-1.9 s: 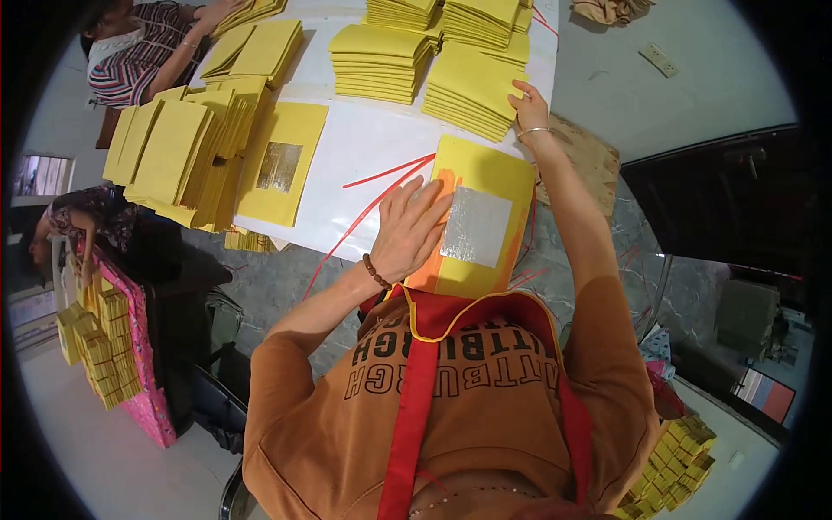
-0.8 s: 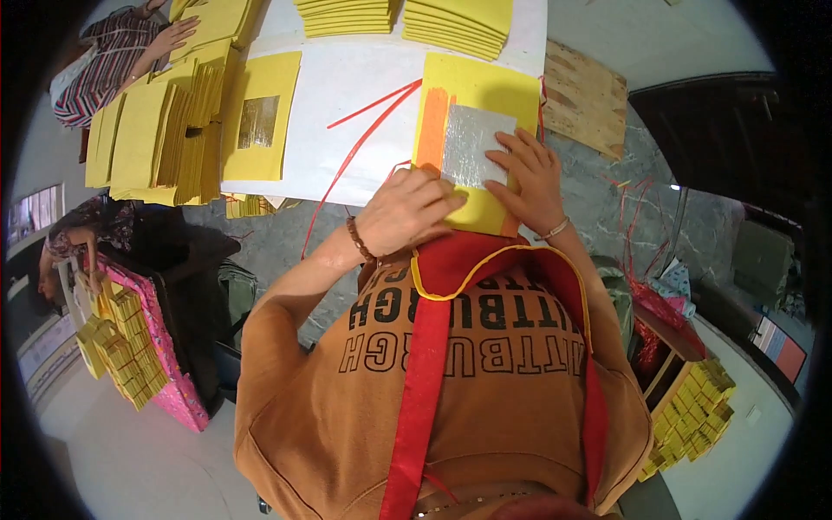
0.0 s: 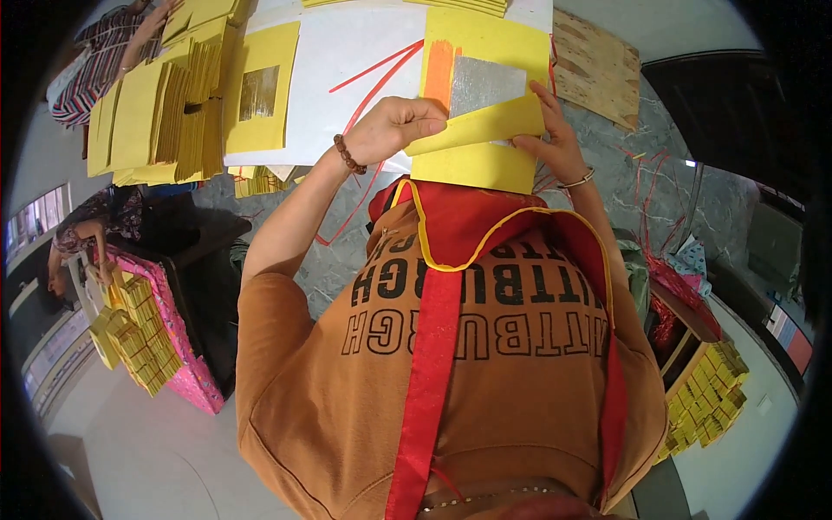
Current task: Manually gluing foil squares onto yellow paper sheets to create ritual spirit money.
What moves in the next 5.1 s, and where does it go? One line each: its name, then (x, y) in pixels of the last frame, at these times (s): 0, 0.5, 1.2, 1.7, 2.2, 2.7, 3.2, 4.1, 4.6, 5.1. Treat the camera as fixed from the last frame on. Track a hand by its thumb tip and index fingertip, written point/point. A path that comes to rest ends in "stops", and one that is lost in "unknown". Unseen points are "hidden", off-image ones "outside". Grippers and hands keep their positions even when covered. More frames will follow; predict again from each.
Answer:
thin bunch of yellow foil sheets: (484, 94) (485, 98) (490, 88) (489, 91) (481, 123) (480, 101) (481, 97) (482, 98) (487, 84) outside
left hand: (443, 126)/(444, 133) (446, 191)/(475, 166) (439, 124)/(438, 113) (439, 140)/(437, 79) (431, 169)/(439, 151) (426, 104)/(413, 122) (421, 104)/(411, 101) (461, 170)/(483, 131) (458, 132)/(486, 98) outside
right hand: (513, 144)/(512, 112) (513, 138)/(505, 122) (525, 136)/(520, 98) (520, 132)/(511, 117) (527, 181)/(523, 166) (524, 132)/(537, 105) (521, 127)/(532, 102) (520, 147)/(518, 128) (551, 127)/(546, 112) outside

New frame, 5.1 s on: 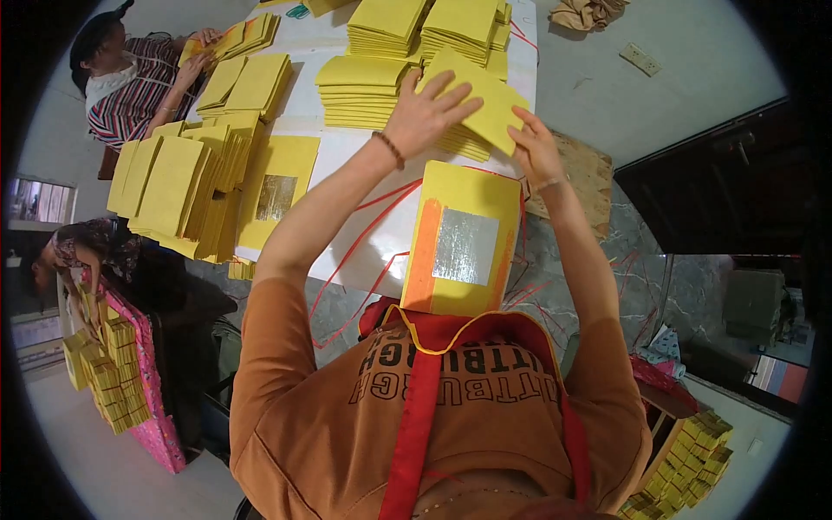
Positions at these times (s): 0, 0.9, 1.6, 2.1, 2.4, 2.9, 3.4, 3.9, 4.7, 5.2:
thin bunch of yellow foil sheets: (474, 100) (454, 100) (449, 100) (454, 94) (454, 94) (454, 94) (454, 94) (454, 94) (454, 94) hidden
left hand: (448, 114)/(480, 98) (420, 110)/(423, 94) (409, 140)/(409, 117) (415, 138)/(407, 125) (420, 134)/(413, 127) (422, 127)/(417, 127) (425, 128)/(416, 123) (418, 119)/(417, 120) (410, 138)/(411, 132) (394, 237)/(398, 219)
right hand: (509, 127)/(508, 108) (490, 116)/(493, 99) (468, 154)/(457, 105) (465, 138)/(458, 102) (467, 133)/(460, 100) (469, 132)/(463, 100) (467, 134)/(462, 100) (467, 134)/(462, 100) (468, 130)/(471, 92) (513, 260)/(518, 228)

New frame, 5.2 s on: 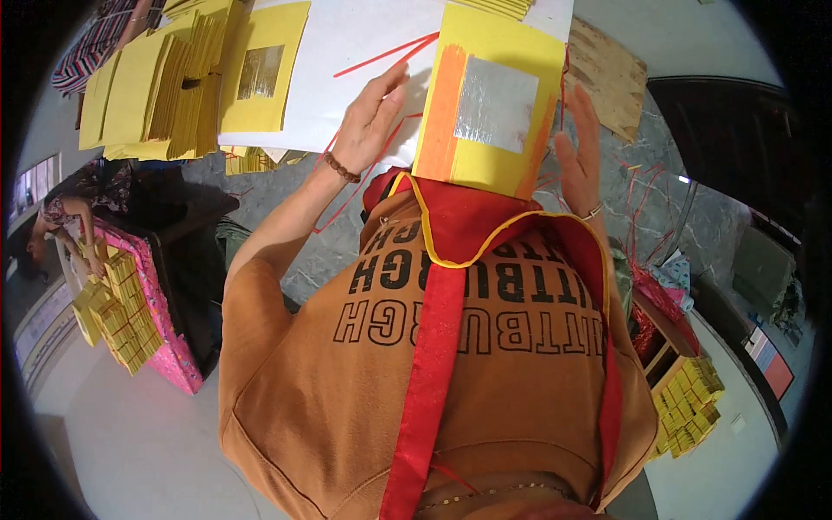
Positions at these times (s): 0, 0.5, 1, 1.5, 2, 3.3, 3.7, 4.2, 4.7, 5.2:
thin bunch of yellow foil sheets: hidden hidden (493, 103) (493, 103) (494, 104) (496, 92) (487, 140) (485, 109) stops
left hand: (403, 96)/(408, 77) (422, 94)/(426, 72) (426, 177)/(443, 155) (433, 146)/(431, 144) (432, 144)/(432, 147) (425, 119)/(461, 104) (438, 165)/(452, 147) (437, 108)/(439, 105) (426, 103)/(420, 66) (477, 147)/(494, 109)
right hand: (556, 134)/(563, 96) (541, 142)/(551, 109) (517, 158)/(516, 151) (548, 145)/(522, 148) (553, 143)/(528, 152) (527, 162)/(527, 145) (516, 197)/(517, 173) (525, 140)/(536, 109) (525, 139)/(537, 112) (506, 136)/(524, 104)

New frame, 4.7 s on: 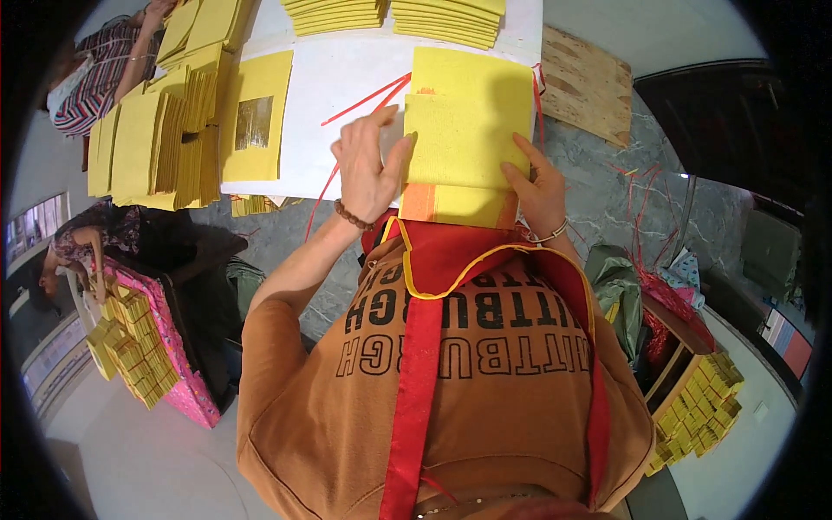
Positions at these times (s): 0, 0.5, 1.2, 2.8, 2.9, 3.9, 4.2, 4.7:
thin bunch of yellow foil sheets: (465, 142) (465, 143) (464, 144) outside outside outside outside outside
left hand: (404, 145)/(394, 110) (459, 181)/(470, 141) (442, 178)/(466, 144) (414, 15)/outside (417, 17)/outside (425, 6)/outside (438, 5)/outside outside
right hand: (505, 167)/(514, 137) (482, 168)/(496, 134) (545, 134)/(529, 121) (456, 12)/outside (454, 20)/(451, 2) outside (477, 2)/outside outside

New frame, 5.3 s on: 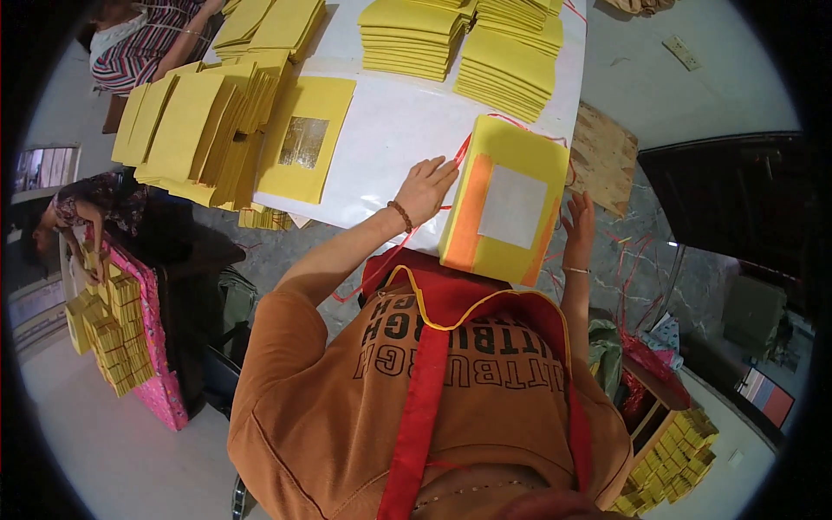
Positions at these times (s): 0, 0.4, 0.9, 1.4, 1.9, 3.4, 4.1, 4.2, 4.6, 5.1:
left hand: (445, 190)/(454, 170) (448, 204)/(458, 179) (458, 166)/(460, 152) (468, 176)/(476, 164) (465, 176)/(473, 163) (437, 186)/(443, 172) (483, 249)/(479, 242) (482, 244)/(477, 240) (478, 236)/(478, 239) (478, 231)/(476, 237)
right hand: (586, 209)/(586, 193) (562, 235)/(546, 218) (565, 236)/(552, 211) (563, 242)/(539, 224) (560, 237)/(535, 219) (548, 257)/(552, 230) (574, 240)/(539, 236) (574, 239)/(539, 235) (577, 239)/(540, 229) (557, 247)/(545, 227)

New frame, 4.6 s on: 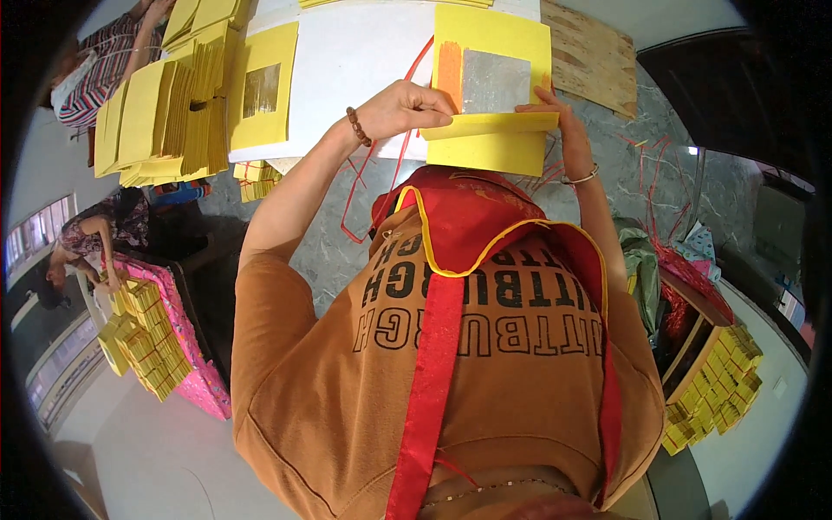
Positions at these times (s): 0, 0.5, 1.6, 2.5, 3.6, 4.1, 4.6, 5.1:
thin bunch of yellow foil sheets: (493, 82) (493, 79) (494, 118) (490, 90) (487, 93) (489, 86) (340, 27) (340, 33)
left hand: (446, 120)/(449, 125) (446, 114)/(447, 124) (433, 137)/(466, 123) (452, 87)/(436, 86) (488, 141)/(504, 95) (487, 111)/(506, 82) (328, 42)/(346, 18) (348, 61)/(353, 35)
right hand: (567, 106)/(524, 107) (547, 121)/(530, 104) (532, 140)/(530, 128) (539, 105)/(536, 88) (524, 119)/(529, 93) (535, 112)/(534, 87) (527, 116)/(536, 80) (523, 124)/(526, 96)

